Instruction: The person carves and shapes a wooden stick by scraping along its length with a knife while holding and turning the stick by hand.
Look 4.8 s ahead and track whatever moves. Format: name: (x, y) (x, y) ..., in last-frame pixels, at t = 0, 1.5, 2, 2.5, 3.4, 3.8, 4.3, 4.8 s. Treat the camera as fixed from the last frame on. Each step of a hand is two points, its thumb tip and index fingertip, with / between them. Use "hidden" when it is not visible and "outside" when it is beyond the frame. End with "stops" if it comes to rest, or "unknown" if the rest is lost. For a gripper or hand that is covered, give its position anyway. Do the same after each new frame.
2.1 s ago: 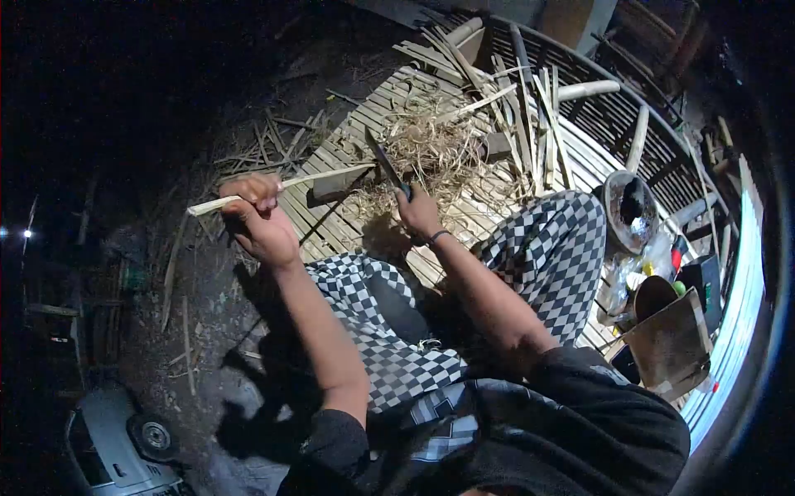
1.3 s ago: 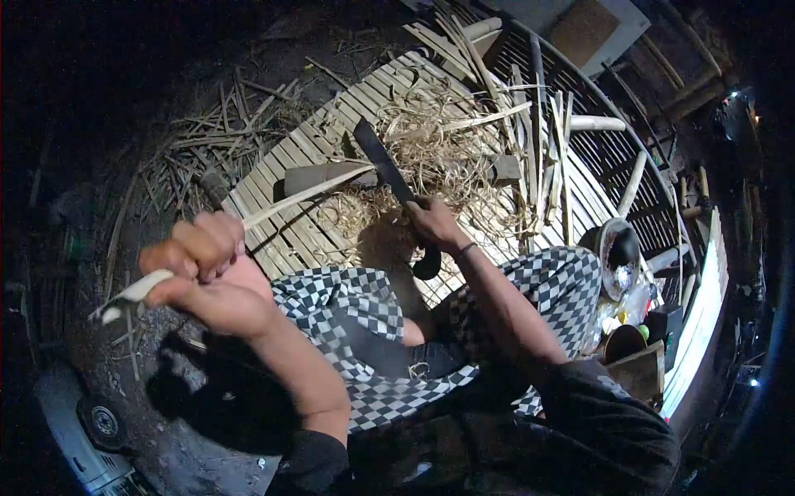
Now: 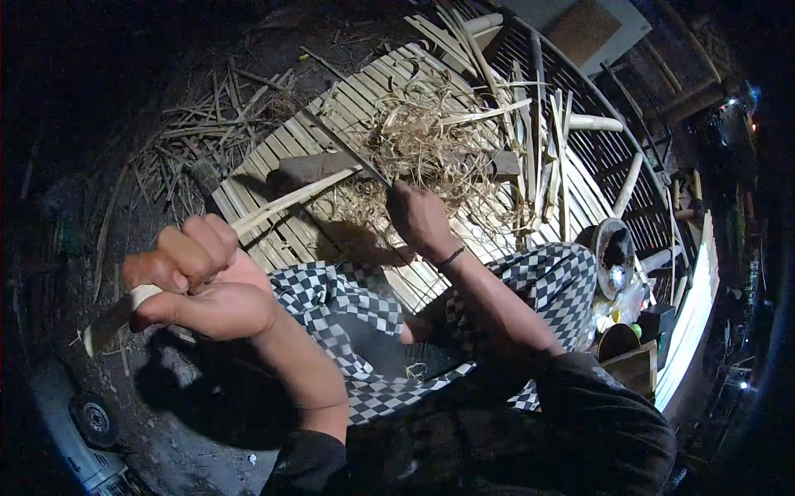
long dark-bladed knife: (358, 159) (367, 169) (388, 164) (389, 188) (387, 176) stops
flat pale bamboo stick: (255, 219) (241, 208) (224, 218) (310, 185) (315, 185) (316, 188) (317, 190) (319, 182)
left hand: (134, 316)/(176, 271) (109, 263)/(153, 238) (104, 254)/(102, 233) (267, 174)/(237, 156) (224, 177)/(206, 138) (229, 176)/(196, 147) (236, 172)/(198, 157) (234, 168)/(213, 160)
right hand: (393, 197)/(400, 193) (391, 201)/(397, 199) (422, 192)/(426, 169) (428, 231)/(430, 211) (414, 223)/(416, 219) (415, 222)/(427, 231) (412, 223)/(423, 231) (411, 216)/(423, 238)

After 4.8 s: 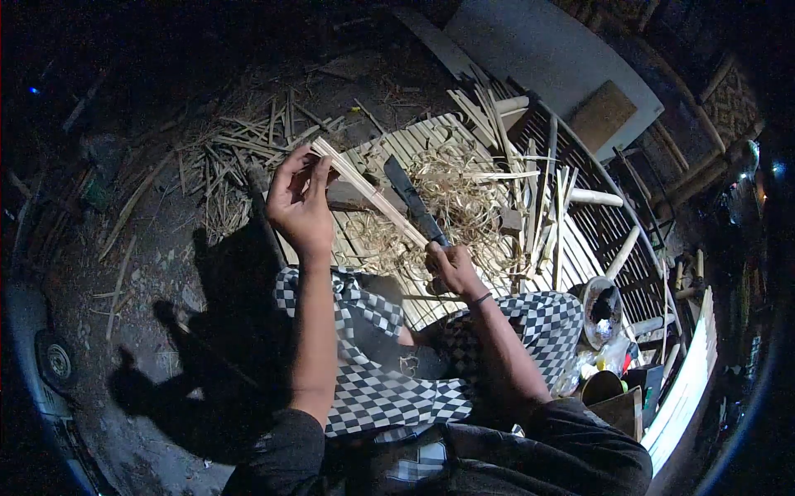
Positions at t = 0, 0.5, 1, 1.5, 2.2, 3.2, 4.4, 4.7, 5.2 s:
long dark-bladed knife: (415, 206) (416, 206) (416, 208) (420, 210) (417, 215) (549, 74) (543, 96) (565, 115) (579, 138)
flat pale bamboo stick: (370, 192) (369, 193) (369, 195) (379, 174) (430, 177) (523, 156) (500, 202) (511, 199) (564, 197)
left hand: (325, 157)/(311, 147) (323, 158)/(305, 140) (325, 160)/(308, 145) (346, 108)/(325, 101) (447, 102)/(437, 85) (508, 133)/(508, 117) (501, 203)/(504, 164) (507, 211)/(513, 188) (564, 206)/(560, 196)
right hand: (429, 241)/(435, 265) (429, 241)/(438, 265) (426, 243)/(433, 266) (424, 241)/(416, 254) (436, 248)/(441, 238) (581, 205)/(594, 155) (574, 202)/(579, 147) (598, 200)/(585, 164) (615, 207)/(623, 197)

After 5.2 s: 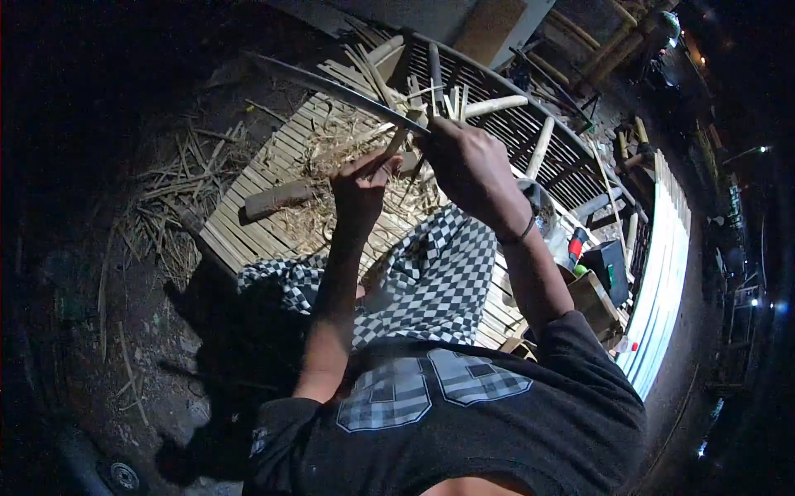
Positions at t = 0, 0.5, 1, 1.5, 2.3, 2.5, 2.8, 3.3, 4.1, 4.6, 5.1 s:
long dark-bladed knife: (370, 107) (362, 90) (345, 90) (351, 131) (372, 150) (364, 173) (374, 163) (284, 187) (273, 178) (280, 184) (307, 188)
flat pale bamboo stick: (393, 149) (386, 136) (366, 136) (336, 164) (268, 135) (263, 155) (244, 176) (254, 179) (248, 205) (242, 209) (250, 212)
left hand: (393, 157)/(391, 148) (387, 150)/(388, 141) (371, 131)/(373, 129) (343, 133)/(347, 131) (254, 116)/(269, 109) (270, 149)/(268, 139) (244, 164)/(237, 159) (257, 174)/(248, 171) (244, 202)/(237, 202) (232, 208)/(225, 209) (242, 211)/(237, 212)
right hand: (425, 146)/(436, 131) (396, 115)/(430, 132) (387, 123)/(415, 148) (384, 168)/(396, 182) (382, 185)/(376, 216) (370, 189)/(370, 192) (377, 209)/(388, 178) (323, 235)/(313, 209) (298, 222)/(291, 196) (298, 226)/(293, 203) (322, 218)/(316, 197)

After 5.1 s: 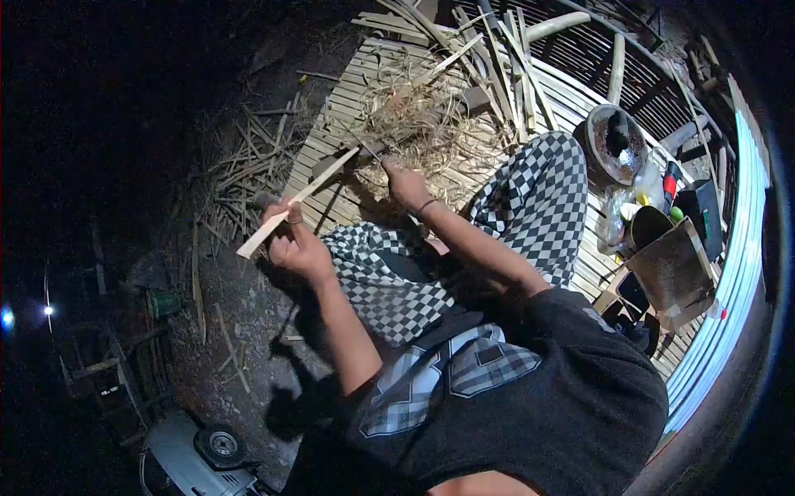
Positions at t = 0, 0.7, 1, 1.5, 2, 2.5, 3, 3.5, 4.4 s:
long dark-bladed knife: (370, 149) (395, 161) (404, 138) (388, 98) (358, 122) (347, 129) (343, 131) (348, 130) (291, 119)
flat pale bamboo stick: (299, 197) (295, 189) (302, 171) (368, 151) (373, 183) (368, 188) (365, 188) (366, 190) (334, 166)
left hand: (289, 200)/(285, 201) (280, 189)/(275, 191) (293, 163)/(286, 166) (378, 149)/(373, 144) (380, 179)/(377, 170) (380, 182)/(377, 172) (372, 182)/(373, 173) (372, 183)/(373, 172) (359, 167)/(365, 142)
right hand: (393, 176)/(382, 156) (413, 177)/(418, 155) (407, 155)/(420, 147) (421, 167)/(425, 130) (416, 210)/(401, 165) (410, 216)/(389, 164) (399, 209)/(378, 154) (397, 201)/(378, 153) (350, 199)/(327, 137)

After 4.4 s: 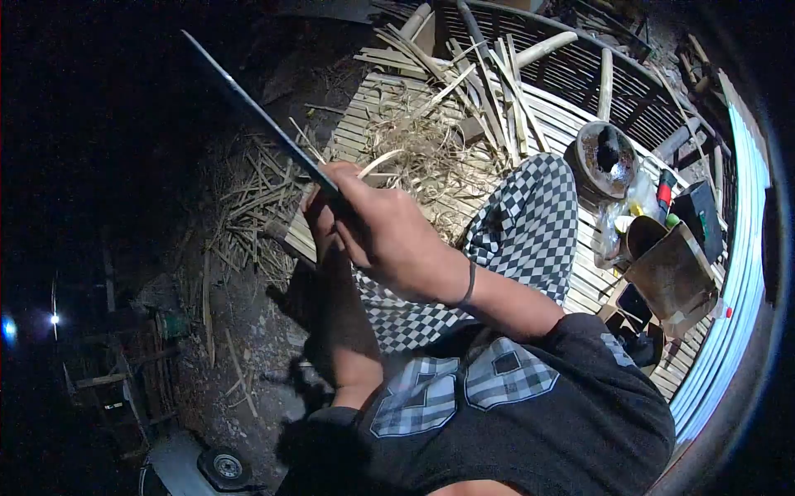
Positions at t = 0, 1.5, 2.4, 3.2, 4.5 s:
long dark-bladed knife: (296, 154) (290, 143) (275, 139) (282, 139) (281, 144)
flat pale bamboo stick: (333, 192) hidden (318, 181) (322, 181) (300, 211)
right hand: (344, 219)/(324, 168) (339, 205)/(318, 152) (327, 206)/(309, 160) (333, 202)/(315, 157) (330, 209)/(313, 158)

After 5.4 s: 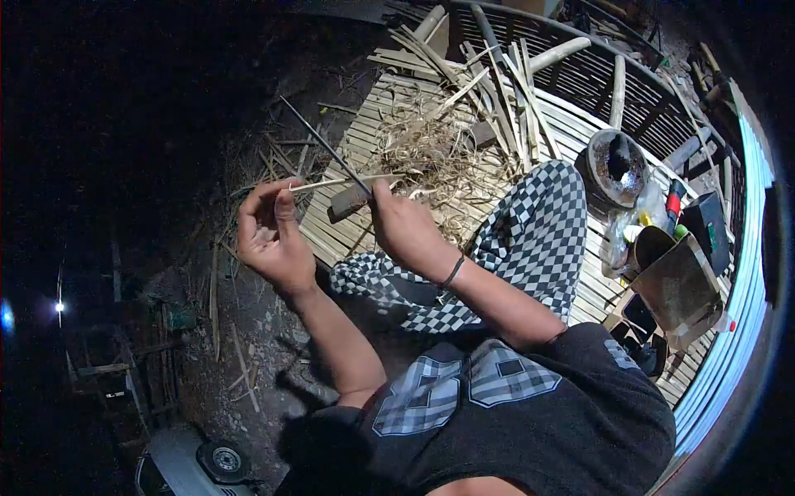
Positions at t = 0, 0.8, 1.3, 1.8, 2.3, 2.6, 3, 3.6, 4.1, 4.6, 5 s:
long dark-bladed knife: (345, 166) (307, 169) (315, 171) (324, 175) (346, 169) (370, 169) (389, 165) (400, 173) (407, 174) (394, 160) (321, 154)
flat pale bamboo stick: (333, 182) (328, 177) (333, 173) (323, 177) (318, 178) (315, 181) (312, 186) (309, 188) (309, 191) (311, 177) (343, 202)
left hand: (287, 184)/(279, 180) (264, 188)/(282, 186) (256, 192)/(272, 190) (240, 198)/(264, 195) (235, 197)/(255, 197) (231, 200)/(251, 201) (222, 207)/(243, 207) (220, 211)/(241, 211) (221, 216)/(242, 214) (281, 168)/(272, 161) (339, 190)/(337, 181)
right hand: (380, 207)/(384, 193) (349, 222)/(354, 205) (365, 212)/(364, 198) (370, 209)/(366, 197) (383, 199)/(380, 188) (391, 190)/(391, 184) (406, 186)/(406, 181) (413, 187)/(412, 183) (424, 188)/(423, 185) (401, 185)/(409, 168) (372, 223)/(358, 172)

